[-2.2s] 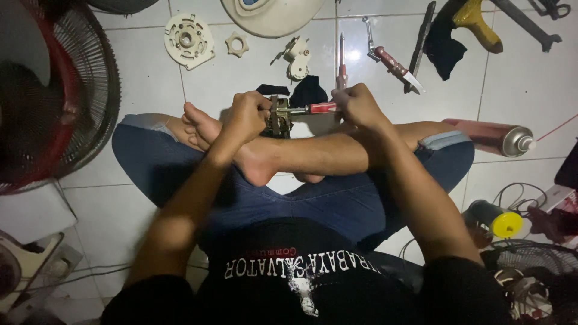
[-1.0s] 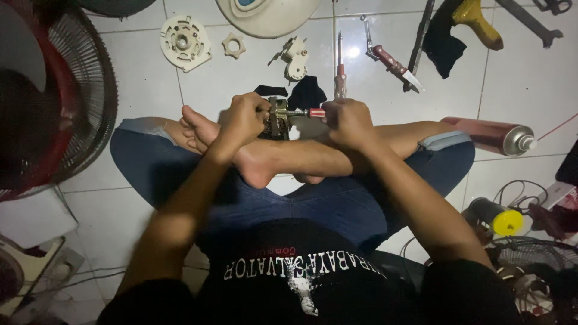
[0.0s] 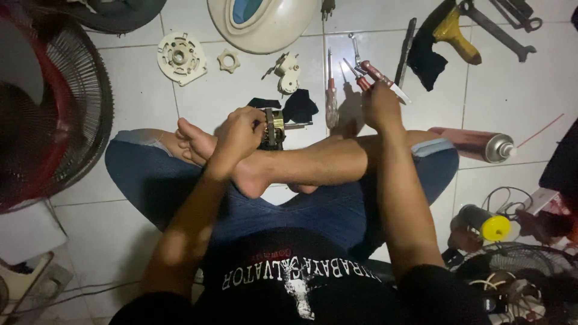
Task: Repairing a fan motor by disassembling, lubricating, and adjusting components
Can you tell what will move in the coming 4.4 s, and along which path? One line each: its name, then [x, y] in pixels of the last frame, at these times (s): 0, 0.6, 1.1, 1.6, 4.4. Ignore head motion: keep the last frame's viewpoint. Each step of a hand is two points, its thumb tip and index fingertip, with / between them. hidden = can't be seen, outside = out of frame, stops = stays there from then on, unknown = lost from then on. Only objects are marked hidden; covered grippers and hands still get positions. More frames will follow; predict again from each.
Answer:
metal fan motor: [273, 128] [272, 124] [271, 122] [286, 100] [344, 129]
red-handled screwdriver: [360, 80] [344, 110] stops
left hand: [263, 125]/[264, 124] [253, 113]/[252, 117] [234, 92]/[242, 107] [226, 100]/[225, 101] unknown
right hand: [361, 90]/[365, 90] [295, 130]/[299, 103] [279, 138]/[287, 106] [293, 130]/[307, 90] [320, 178]/[374, 113]

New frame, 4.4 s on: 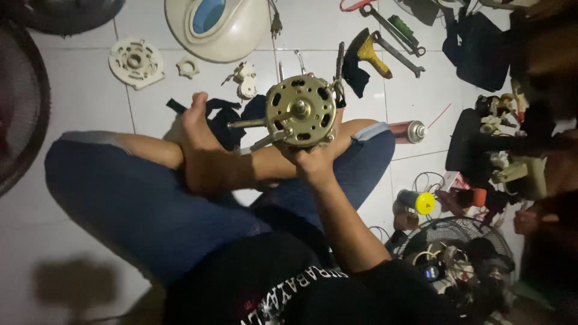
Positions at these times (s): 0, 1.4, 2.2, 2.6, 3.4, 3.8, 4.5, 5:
metal fan motor: [301, 112] [308, 73] [334, 83] [348, 90] [351, 101] [326, 124] [338, 126] [240, 106]
right hand: [285, 155]/[321, 100] [295, 100]/[313, 92] [336, 126]/[318, 94] [349, 135]/[330, 82] [366, 141]/[333, 92] [353, 156]/[325, 110] [342, 172]/[320, 118] [246, 131]/[257, 97]

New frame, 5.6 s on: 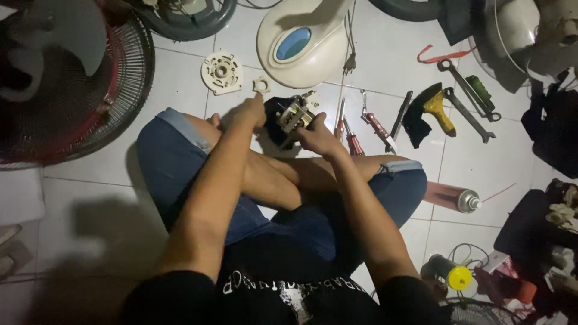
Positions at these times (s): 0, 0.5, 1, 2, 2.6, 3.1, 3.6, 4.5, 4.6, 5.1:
metal fan motor: [295, 117] [285, 107] [282, 109] [287, 107] [286, 110] [283, 110] stops
red-handled screwdriver: [351, 139] [351, 139] [351, 139] [362, 128] [298, 117] [287, 109] [286, 109] [285, 107] [288, 107] [301, 101]
left hand: [259, 115]/[258, 102] [278, 107]/[274, 95] [269, 109]/[269, 103] [267, 109]/[264, 107] [267, 112]/[264, 109] [268, 110]/[265, 109] [268, 111]/[264, 109] [267, 110]/[263, 109] stops
right hand: [295, 133]/[312, 125] [283, 125]/[301, 113] [291, 114]/[296, 111] [359, 128]/[368, 130] [303, 134]/[309, 127] [293, 129]/[298, 122] [294, 135]/[298, 121] [297, 141]/[303, 114] [295, 129]/[303, 115] [294, 137]/[295, 110]

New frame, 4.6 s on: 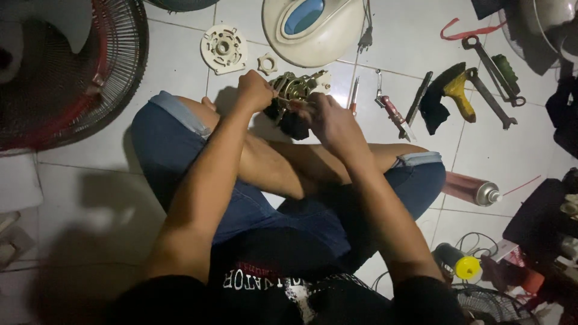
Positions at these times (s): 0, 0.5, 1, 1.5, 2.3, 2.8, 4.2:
right hand: [304, 119]/[313, 103] [302, 128]/[305, 98] [306, 127]/[315, 95] [301, 121]/[313, 93] [301, 128]/[308, 99] [304, 118]/[313, 94] [303, 127]/[298, 117]

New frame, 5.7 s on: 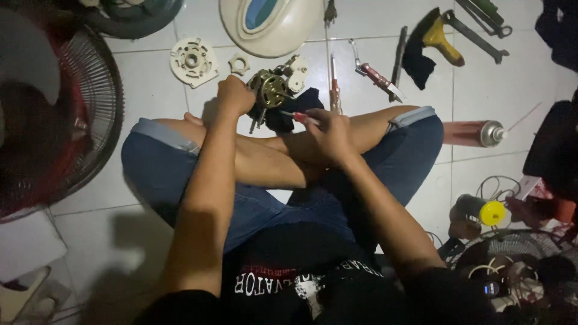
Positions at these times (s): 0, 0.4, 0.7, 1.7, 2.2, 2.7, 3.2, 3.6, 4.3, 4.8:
metal fan motor: [269, 91] [272, 91] [272, 90] [269, 89] [268, 87] [264, 82] [268, 85] [269, 93] [267, 109] [271, 106]
left hand: [248, 93]/[246, 93] [266, 84]/[251, 74] [270, 88]/[259, 79] [270, 91]/[265, 105] [272, 107]/[265, 111] [255, 91]/[251, 98] [256, 84]/[248, 91] [271, 84]/[264, 86] [272, 94]/[263, 98] [271, 91]/[270, 90]

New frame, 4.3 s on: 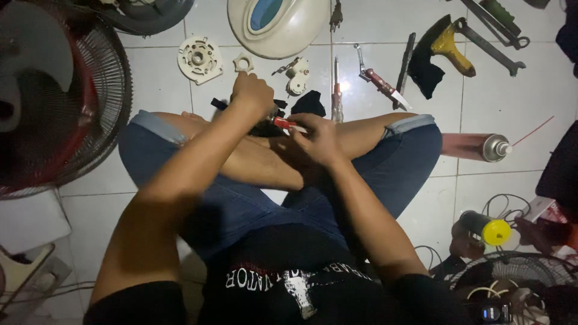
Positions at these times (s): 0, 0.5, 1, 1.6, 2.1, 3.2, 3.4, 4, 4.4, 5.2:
metal fan motor: [262, 110] [265, 107] [267, 103] [265, 102] [267, 100] stops
red-handled screwdriver: [283, 123] [287, 117] [289, 116] [290, 116] [293, 109] [294, 104] stops
left hand: [267, 95]/[259, 99] [266, 92]/[266, 91] [256, 103]/[260, 93] [251, 102]/[253, 98] [254, 96]/[254, 93] stops
right hand: [290, 130]/[289, 120] [296, 127]/[295, 115] [297, 124]/[297, 113] [299, 127]/[298, 113] [309, 127]/[305, 105] [313, 102]/[313, 96] [309, 111]/[311, 98] [310, 120]/[313, 100] [308, 113]/[311, 100] [312, 117]/[318, 99]

